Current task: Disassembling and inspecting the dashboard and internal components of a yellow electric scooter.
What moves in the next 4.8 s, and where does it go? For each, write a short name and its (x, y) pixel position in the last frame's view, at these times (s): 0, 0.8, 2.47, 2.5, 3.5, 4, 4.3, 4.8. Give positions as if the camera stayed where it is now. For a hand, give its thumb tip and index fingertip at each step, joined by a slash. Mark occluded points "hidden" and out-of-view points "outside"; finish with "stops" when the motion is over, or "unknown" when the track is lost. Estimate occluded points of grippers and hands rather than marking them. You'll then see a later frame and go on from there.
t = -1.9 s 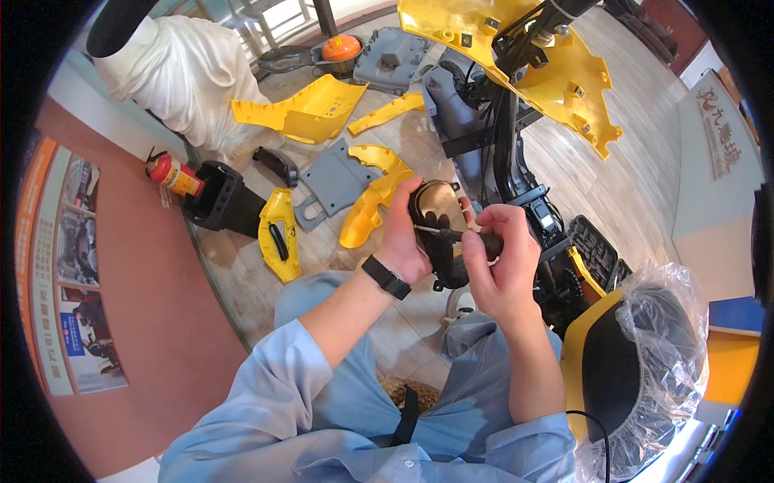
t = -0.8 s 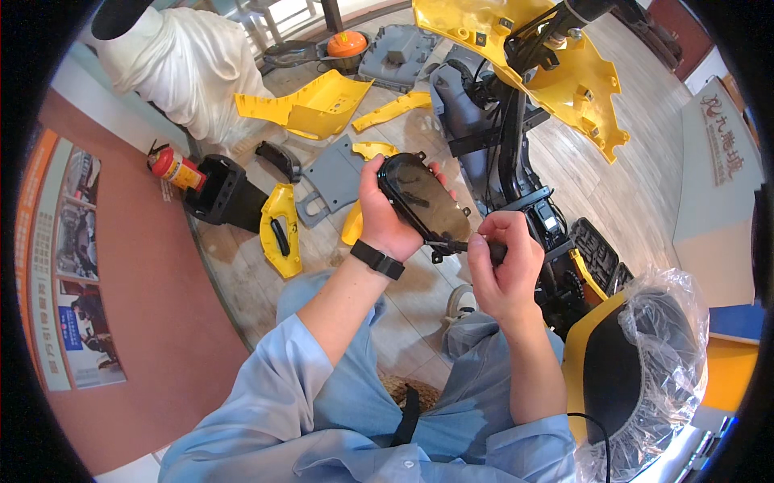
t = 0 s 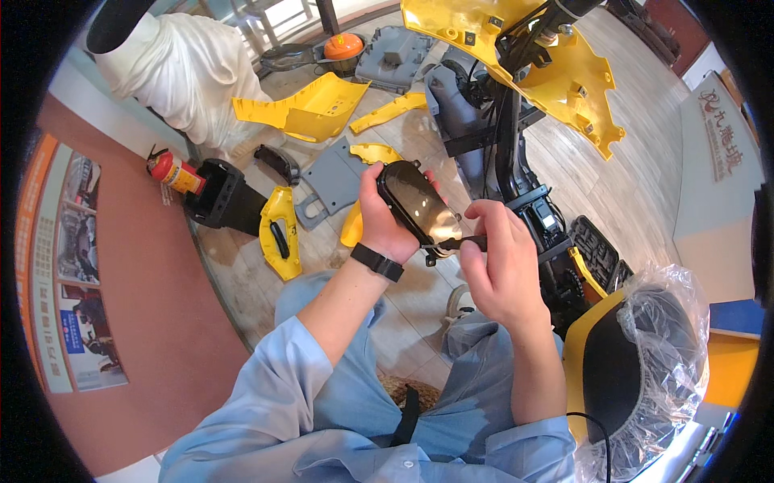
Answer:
black-handled screwdriver: (466, 243) (464, 243) (485, 237) (486, 237) (473, 237) stops
right hand: (464, 246)/(475, 222) (461, 239)/(471, 225) (488, 230)/(496, 219) (493, 227)/(502, 219) (469, 222)/(482, 207) (476, 229)/(480, 213) (486, 234)/(487, 217) (489, 236)/(490, 212)

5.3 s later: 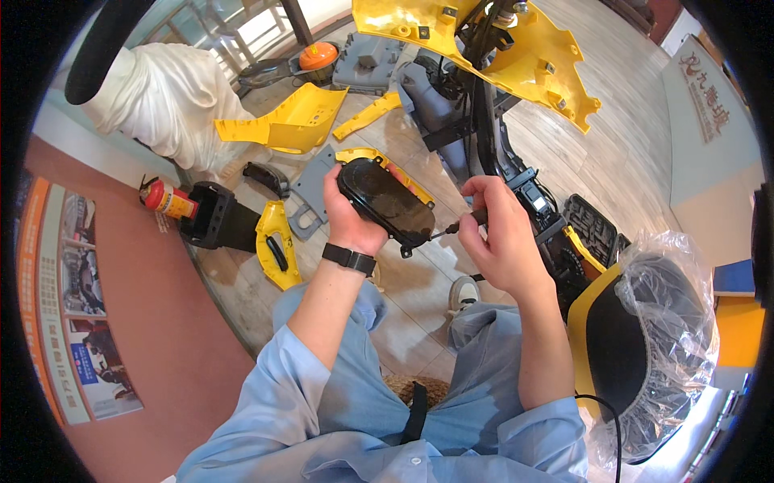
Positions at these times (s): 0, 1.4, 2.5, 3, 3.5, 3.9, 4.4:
black scooter dashboard unit: (385, 206) (410, 210) (391, 200) stops
tinted oval dashboard cover: (388, 200) (412, 205) (392, 195) stops
black-handled screwdriver: (458, 225) (454, 216) (479, 206) (475, 207) stops
left hand: (339, 166)/(380, 159) (366, 175)/(405, 169) (341, 169)/(376, 153) stops
right hand: (467, 224)/(472, 195) (429, 240)/(449, 208) (496, 185)/(488, 183) (488, 188)/(483, 184) (480, 185)/(489, 181) (475, 188)/(483, 183) (475, 189)/(480, 181)

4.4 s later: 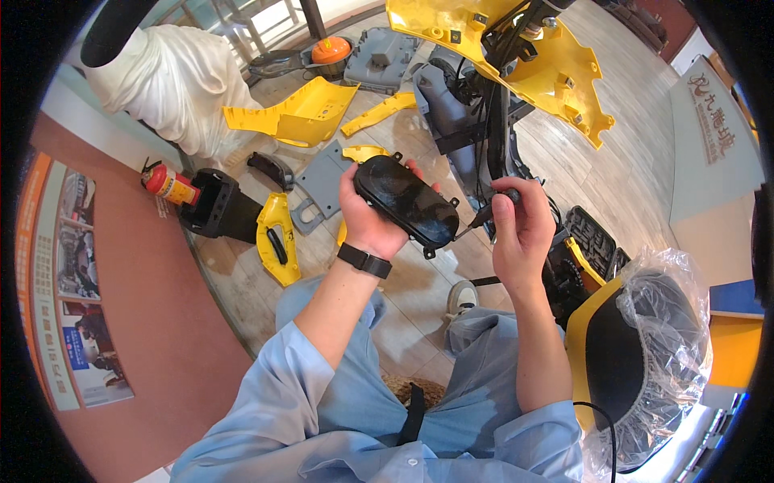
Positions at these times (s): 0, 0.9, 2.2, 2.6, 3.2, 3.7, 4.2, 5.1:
black-handled screwdriver: (486, 214) (485, 221) (473, 224) (471, 225) (475, 230) (478, 229) (484, 230) (485, 229)
right hand: (491, 196)/(495, 188) (486, 205)/(497, 190) (440, 231)/(463, 213) (435, 240)/(460, 215) (439, 243)/(472, 230) (439, 243)/(474, 232) stops

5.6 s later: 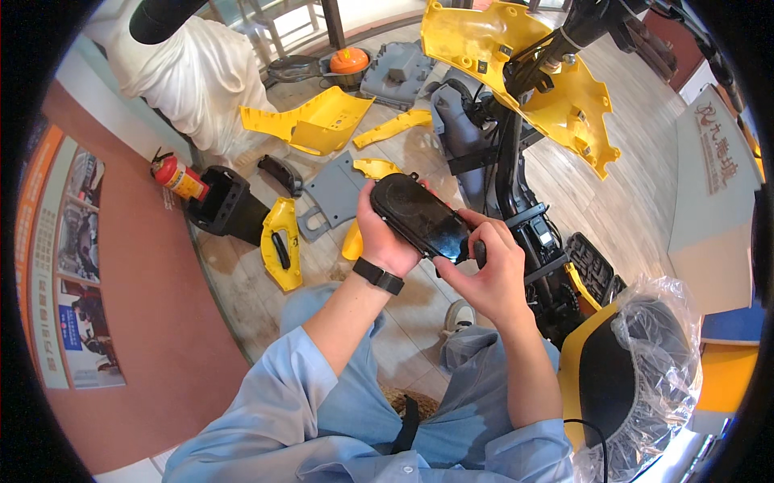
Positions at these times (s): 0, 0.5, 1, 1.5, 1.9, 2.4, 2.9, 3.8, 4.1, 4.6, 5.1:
black scooter dashboard unit: (420, 221) (418, 224) (388, 208) (303, 200) (311, 217) (426, 241) (421, 203) (351, 193) (360, 205) (404, 203) (428, 188)
tinted oval dashboard cover: (422, 216) (438, 208) (474, 180) (440, 152) (422, 208) (411, 259) (412, 257) hidden hidden hidden (397, 245)
black-handled screwdriver: (480, 254) (500, 251) (529, 234) (496, 196) (452, 239) (432, 281) (429, 275) (444, 247) (458, 221) (448, 219) (472, 210)
left hand: (370, 181)/(416, 174) (371, 182)/(415, 172) (336, 178)/(375, 162) (249, 190)/(278, 163) (264, 201)/(289, 179) (403, 199)/(431, 196) (406, 182)/(430, 183) (302, 162)/(339, 144) (308, 176)/(346, 160) (350, 170)/(397, 160) (424, 198)/(396, 150)
right hand: (443, 261)/(476, 252) (459, 252)/(494, 253) (488, 223)/(521, 233) (455, 191)/(486, 199) (432, 236)/(448, 242) (423, 277)/(433, 281) (418, 275)/(426, 273) (429, 177)/(418, 179) (421, 220)/(438, 193) (411, 236)/(436, 186) (434, 212)/(452, 179)

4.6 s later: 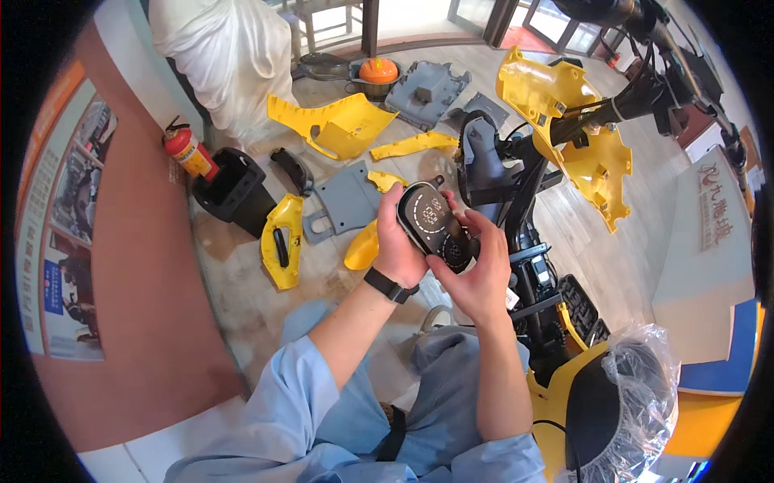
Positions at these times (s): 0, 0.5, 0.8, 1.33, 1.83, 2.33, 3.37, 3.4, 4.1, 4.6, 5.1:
black scooter dashboard unit: (435, 227) (459, 217) (455, 212) (460, 211) (463, 212) (466, 210) (459, 209) (460, 209) (464, 207) (450, 207) (459, 205)
black-handled screwdriver: (474, 249) (494, 243) (494, 240) (493, 235) (492, 234) (491, 232) (493, 245) (495, 246) (496, 245) (493, 242) (491, 239)
left hand: (388, 185)/(435, 185) (460, 226)/(433, 174) (458, 226)/(430, 174) (463, 224)/(431, 174) (466, 227)/(436, 176) (468, 223)/(440, 176) (457, 222)/(447, 180) (457, 221)/(449, 179) (445, 218)/(447, 185) (431, 218)/(438, 184) (442, 218)/(440, 183)
right hand: (436, 259)/(468, 216) (461, 240)/(479, 211) unknown

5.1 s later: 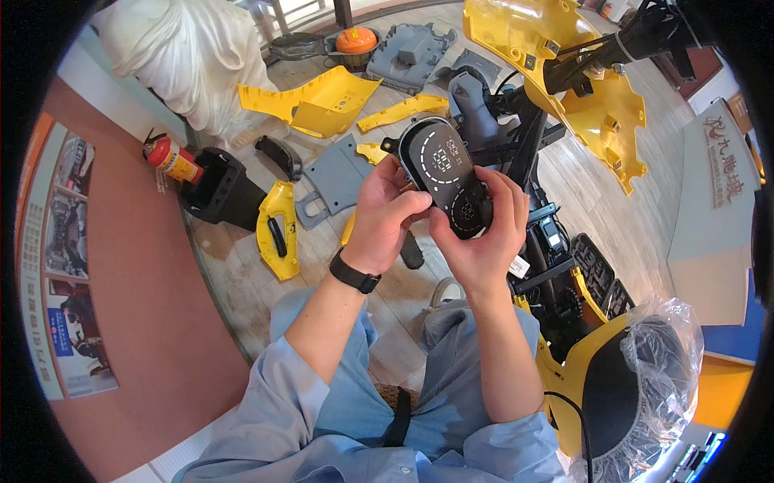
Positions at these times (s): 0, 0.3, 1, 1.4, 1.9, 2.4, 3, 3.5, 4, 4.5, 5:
black scooter dashboard unit: (445, 178) (444, 177) (449, 173) (441, 180) (418, 172) (420, 174) (423, 173) (420, 170) (410, 168) (413, 169) (426, 171)
black-handled screwdriver: (487, 214) (487, 213) (494, 219) (487, 207) (502, 217) (500, 220) (503, 218) (502, 220) (496, 209) (496, 208) (500, 217)
left hand: (425, 196)/(421, 154) (427, 198)/(422, 153) (445, 213)/(428, 158) (437, 187)/(423, 145) (383, 150)/(422, 157) (381, 153)/(418, 163) (387, 157)/(427, 164) (390, 161)/(412, 162) (417, 167)/(383, 150) (433, 178)/(374, 149) (387, 152)/(421, 160)
right hand: (443, 212)/(481, 173) (443, 213)/(480, 174) (441, 210)/(487, 173) (454, 198)/(462, 177) (472, 196)/(479, 182) (456, 206)/(470, 192) (466, 198)/(479, 191) (466, 196)/(483, 190) (476, 197)/(483, 184) (477, 202)/(480, 186) (469, 193)/(484, 186)

